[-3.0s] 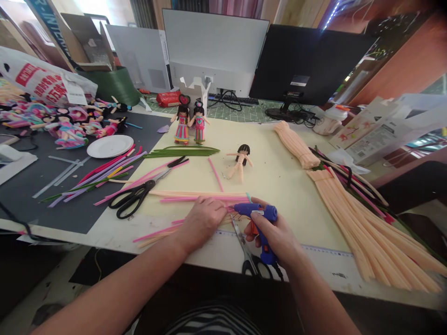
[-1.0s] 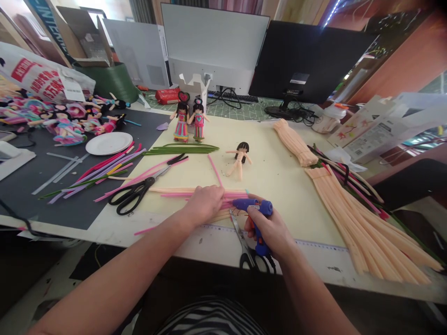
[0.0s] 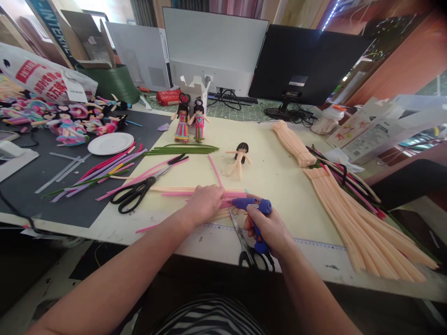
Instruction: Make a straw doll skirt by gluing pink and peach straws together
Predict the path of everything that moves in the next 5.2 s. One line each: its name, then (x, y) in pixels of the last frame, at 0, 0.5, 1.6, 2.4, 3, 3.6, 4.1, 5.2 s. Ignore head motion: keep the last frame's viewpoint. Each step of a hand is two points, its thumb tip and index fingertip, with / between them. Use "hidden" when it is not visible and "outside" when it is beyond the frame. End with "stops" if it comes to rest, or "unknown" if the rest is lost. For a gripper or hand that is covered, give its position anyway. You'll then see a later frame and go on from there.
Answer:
blue hot glue gun: (256, 210) (256, 210) (257, 211) (259, 211) (257, 212) (257, 211) (260, 213) (279, 211)
left hand: (223, 197)/(220, 201) (222, 198)/(220, 201) (222, 207)/(225, 203) (222, 214)/(227, 209) stops
right hand: (247, 205)/(245, 196) (248, 205)/(246, 195) (251, 205)/(250, 196) (253, 206)/(249, 198) (250, 205)/(247, 199) (251, 206)/(247, 206) (253, 208)/(250, 209) (275, 203)/(267, 219)

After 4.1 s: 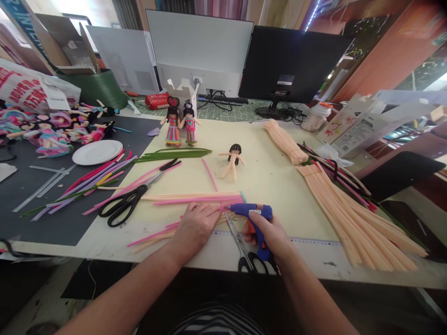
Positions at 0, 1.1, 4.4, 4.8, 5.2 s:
blue hot glue gun: (256, 216) (275, 212) hidden (275, 211) (267, 210)
right hand: (249, 211)/(245, 212) (270, 205)/(263, 221) unknown

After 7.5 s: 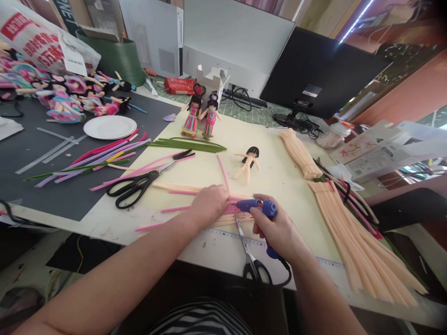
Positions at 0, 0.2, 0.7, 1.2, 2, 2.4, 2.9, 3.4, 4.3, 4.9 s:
blue hot glue gun: (261, 210) (261, 210) (261, 211) (263, 212) (268, 213) stops
right hand: (252, 207)/(254, 198) (253, 207)/(255, 198) (252, 208)/(254, 198) (255, 208)/(256, 198) (261, 207)/(260, 199) stops

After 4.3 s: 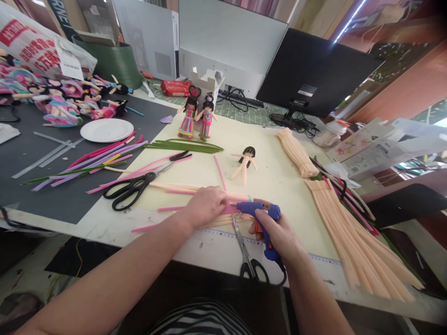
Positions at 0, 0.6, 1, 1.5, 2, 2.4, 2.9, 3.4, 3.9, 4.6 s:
right hand: (256, 208)/(254, 202) (256, 209)/(253, 203) (256, 209)/(253, 203) (263, 212)/(259, 205) (260, 213)/(255, 207) stops

